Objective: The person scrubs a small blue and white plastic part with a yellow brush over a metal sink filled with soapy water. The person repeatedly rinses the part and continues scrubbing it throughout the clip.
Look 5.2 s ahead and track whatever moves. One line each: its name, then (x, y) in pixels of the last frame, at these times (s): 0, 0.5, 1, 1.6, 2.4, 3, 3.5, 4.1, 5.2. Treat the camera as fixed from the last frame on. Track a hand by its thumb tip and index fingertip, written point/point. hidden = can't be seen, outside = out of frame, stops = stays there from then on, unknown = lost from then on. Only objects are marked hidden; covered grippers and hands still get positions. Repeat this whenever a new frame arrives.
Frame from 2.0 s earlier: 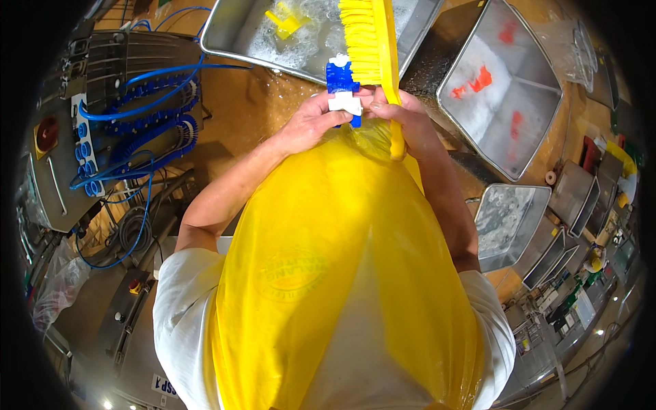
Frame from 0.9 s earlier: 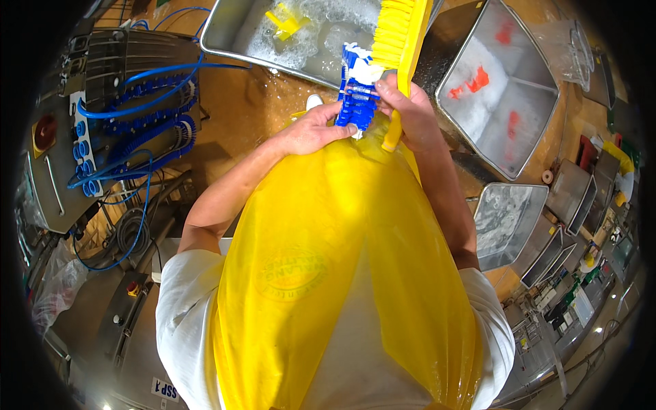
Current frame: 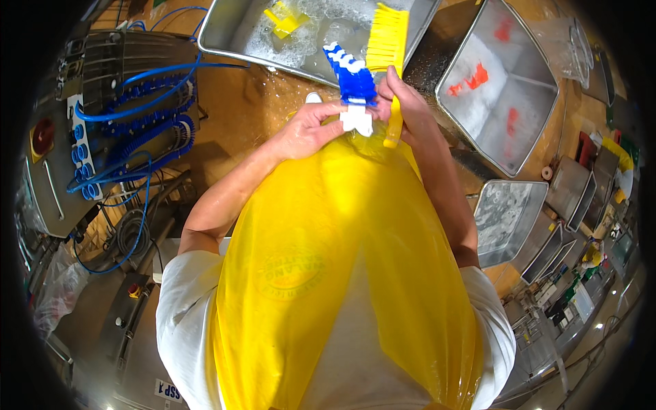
blue and white plastic part: (355, 90) (357, 85) (350, 80) (350, 86) (355, 89) (331, 88) (324, 87) (331, 82) (333, 72)
yellow scrub brush: (392, 61) (409, 54) (392, 51) (393, 51) (405, 47) (370, 88) (382, 83) (363, 86) (347, 78)
left hand: (351, 125)/(368, 116) (339, 132)/(357, 119) (345, 98)/(357, 83) (342, 119)/(361, 107) (353, 140)/(369, 121) (347, 96)/(350, 89) (341, 95)/(345, 90) (348, 93)/(350, 88) (345, 89)/(350, 83)
right hand: (386, 69)/(372, 85) (380, 84)/(397, 85) (363, 108)/(382, 94) (379, 65)/(365, 76) (373, 76)/(384, 82) (397, 98)/(410, 100) (402, 99)/(414, 108) (386, 99)/(397, 102) (372, 91)/(384, 101)

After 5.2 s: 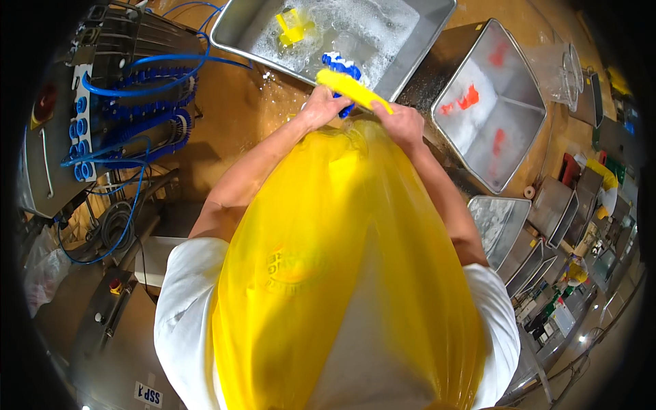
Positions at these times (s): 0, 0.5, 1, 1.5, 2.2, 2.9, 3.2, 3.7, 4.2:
blue and white plastic part: (342, 82) (345, 91) (328, 74) (327, 71) (332, 81) (344, 90) stops
yellow scrub brush: (354, 89) (395, 80) (355, 97) (390, 98) (376, 90) (372, 105) (350, 94) (391, 112) (393, 104)
left hand: (352, 99)/(357, 95) (352, 104)/(357, 104) (347, 96)/(353, 89) (340, 93)/(343, 85) (343, 107)/(347, 104) (346, 105)/(352, 100) (349, 110)/(356, 104) stops
right hand: (377, 104)/(385, 115) (412, 101)/(416, 120) (379, 112)/(388, 121) (398, 119)/(405, 130) (394, 107)/(401, 114) (397, 114)/(406, 123) (375, 112)/(384, 121) (405, 123)/(414, 134) (409, 120)/(416, 132)

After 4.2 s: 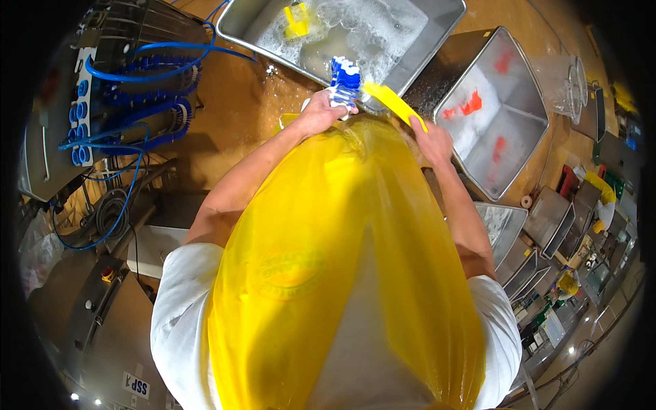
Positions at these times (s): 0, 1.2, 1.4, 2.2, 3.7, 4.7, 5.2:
yellow scrub brush: (395, 104) (387, 115) (327, 86) (329, 80) (363, 78) (387, 112) (393, 106)
left hand: (347, 110)/(354, 100) (340, 100)/(348, 99) (340, 98)/(346, 92) (344, 101)/(350, 96) (352, 107)/(355, 100) (348, 98)/(355, 87) (349, 101)/(355, 95)
right hand: (410, 120)/(417, 133) (405, 124)/(418, 134) (348, 103)/(369, 105) (362, 91)/(374, 102) (386, 104)/(396, 115) (398, 126)/(405, 132) (401, 116)/(413, 135)

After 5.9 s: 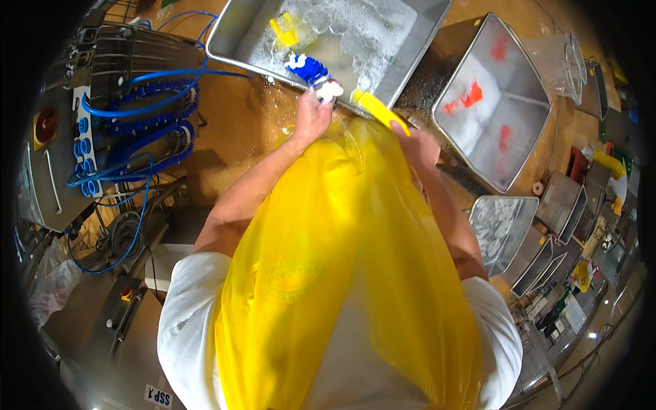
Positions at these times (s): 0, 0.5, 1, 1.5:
blue and white plastic part: (316, 78) (327, 80) (335, 86) (342, 87)
yellow scrub brush: (380, 111) (339, 95) (358, 99) (360, 104)
left hand: (333, 91)/(338, 84) (343, 109)/(347, 102) (344, 115)/(348, 111) (346, 110)/(352, 107)
right hand: (392, 121)/(400, 131) (372, 111)/(387, 119) (378, 116)/(394, 120) (379, 122)/(392, 124)

